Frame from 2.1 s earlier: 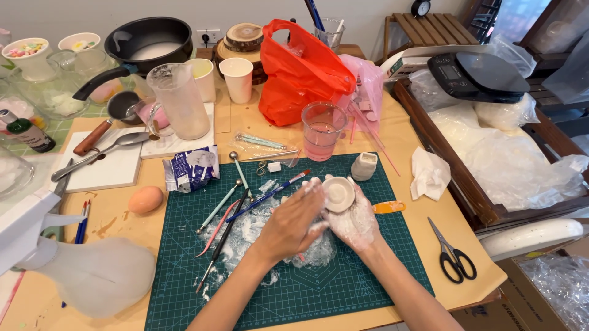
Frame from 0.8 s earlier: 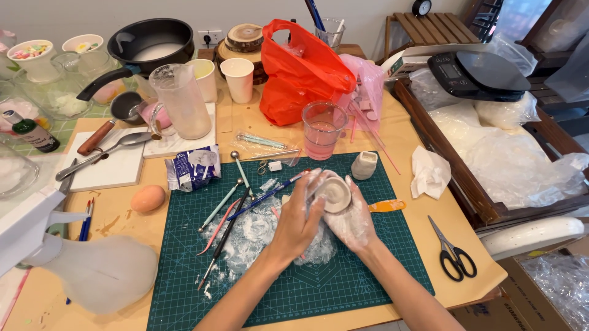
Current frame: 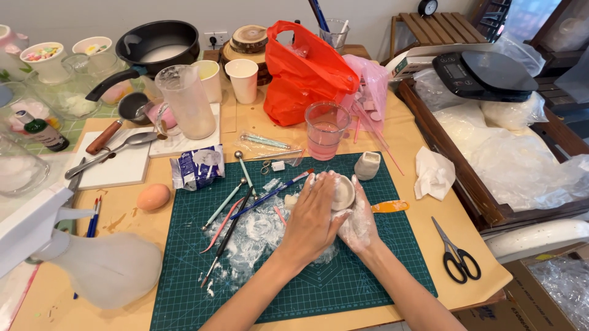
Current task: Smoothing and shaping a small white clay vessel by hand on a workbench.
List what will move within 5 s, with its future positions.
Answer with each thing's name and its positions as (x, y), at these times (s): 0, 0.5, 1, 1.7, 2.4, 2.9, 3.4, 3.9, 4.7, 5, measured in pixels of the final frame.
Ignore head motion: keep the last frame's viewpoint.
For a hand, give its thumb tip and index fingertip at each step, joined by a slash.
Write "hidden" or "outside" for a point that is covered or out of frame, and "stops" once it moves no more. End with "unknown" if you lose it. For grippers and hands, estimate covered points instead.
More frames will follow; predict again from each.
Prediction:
left hand: (346, 213)/(333, 176) (339, 210)/(330, 179) (349, 208)/(339, 179) (348, 202)/(341, 177) (325, 171)/(321, 148) (332, 181)/(324, 159) (334, 177)/(328, 158) (334, 177)/(327, 159) (322, 182)/(319, 163) (329, 181)/(325, 161)

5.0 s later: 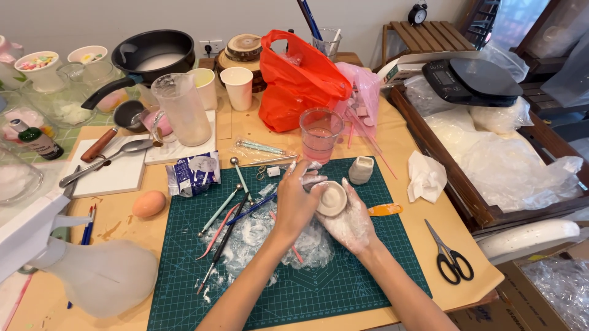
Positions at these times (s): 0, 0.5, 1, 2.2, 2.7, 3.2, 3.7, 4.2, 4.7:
left hand: (321, 184)/(317, 165) (325, 182)/(315, 159) (315, 176)/(313, 160) (316, 203)/(311, 181) (321, 202)/(316, 178) (330, 213)/(336, 190) (325, 211)/(331, 189) (335, 238)/(343, 217) (306, 199)/(307, 189)
right hand: (346, 181)/(325, 181) (346, 180)/(324, 178) (355, 177)/(329, 169) (350, 180)/(329, 168) (350, 180)/(328, 169) (352, 179)/(324, 179) (353, 177)/(320, 180) (362, 177)/(318, 181) (363, 178)/(331, 171)

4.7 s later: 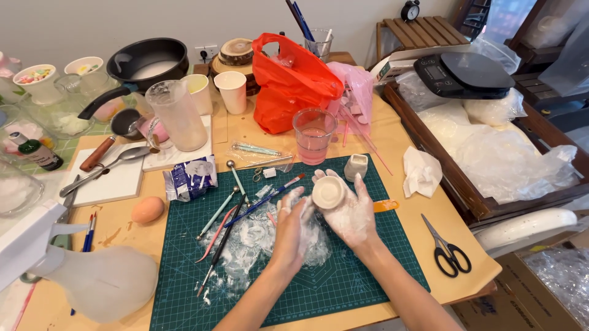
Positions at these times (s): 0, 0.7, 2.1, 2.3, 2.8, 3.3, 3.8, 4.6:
small round white clay bowl: (329, 192) (316, 189) (317, 192) (318, 192) (322, 188) (317, 189) (323, 191) (310, 196)
left hand: (302, 198)/(304, 188) (279, 171)/(293, 169) (299, 201)/(303, 180) (301, 201)/(305, 182) (310, 220)/(299, 187) (319, 225)/(306, 189) (309, 216)/(303, 189) (271, 188)/(285, 176)
right hand: (359, 175)/(327, 170) (349, 173)/(312, 182) (348, 168)/(313, 183) (349, 167)/(311, 184) (350, 166)/(313, 178) (350, 170)/(315, 179) (351, 169)/(312, 182) (343, 173)/(308, 185)

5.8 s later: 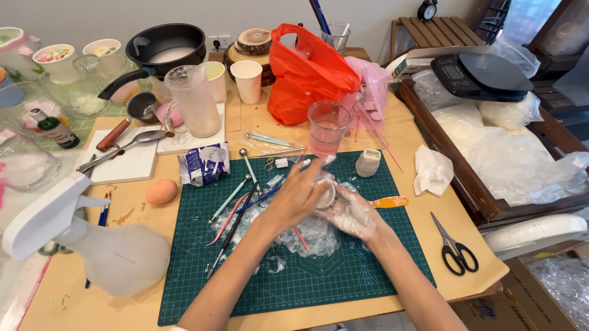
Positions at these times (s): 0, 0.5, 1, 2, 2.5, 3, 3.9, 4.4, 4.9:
small round white clay bowl: (323, 194) (328, 196) (326, 184) (330, 181) (332, 180) (336, 178) (331, 180) stops
left hand: (331, 182)/(332, 158) (336, 205)/(342, 181) (293, 195)/(292, 176) (302, 186)/(298, 169) (318, 188)/(305, 163) (325, 203)/(310, 173) (331, 203)/(315, 170) (338, 191)/(329, 158) (343, 196)/(346, 162)
right hand: (337, 184)/(322, 181) (342, 179)/(325, 182) (353, 168)/(317, 172) (363, 175)/(326, 169) (361, 175)/(325, 168) (367, 172)/(330, 166) (363, 173)/(322, 170) (368, 171)/(323, 168) (370, 170)/(331, 175)

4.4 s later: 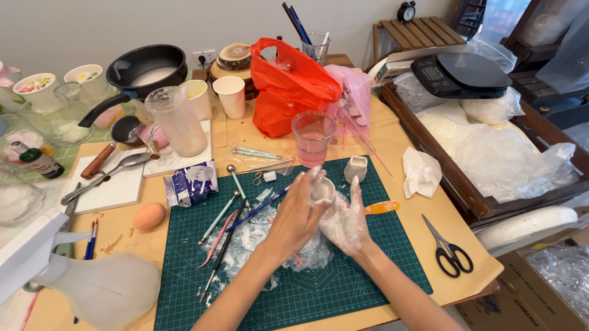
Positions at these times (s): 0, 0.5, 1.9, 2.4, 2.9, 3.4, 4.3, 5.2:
small round white clay bowl: (322, 191) (320, 193) (309, 203) (307, 205) (306, 206) (307, 208) (309, 200) (313, 197)
left hand: (326, 200)/(315, 168) (332, 206)/(333, 171) (311, 225)/(306, 196) (318, 237)/(318, 208) (314, 239)/(315, 212) (312, 241)/(312, 211) (311, 227)/(302, 203) (313, 233)/(304, 204)
right hand: (356, 178)/(312, 177) (359, 176)/(321, 184) (345, 176)/(302, 187) (341, 178)/(297, 193) (343, 176)/(297, 194) (343, 177)/(298, 194) (348, 177)/(304, 185) (351, 179)/(308, 180)

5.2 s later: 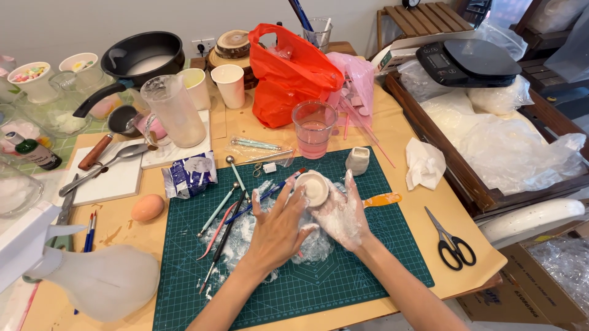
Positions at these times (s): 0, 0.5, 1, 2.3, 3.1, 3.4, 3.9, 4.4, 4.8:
left hand: (313, 227)/(303, 197) (313, 214)/(300, 196) (307, 200)/(295, 148) (310, 208)/(300, 157) (314, 204)/(304, 156) (312, 202)/(301, 151) (313, 200)/(300, 150) (310, 206)/(302, 155) (312, 191)/(293, 151)

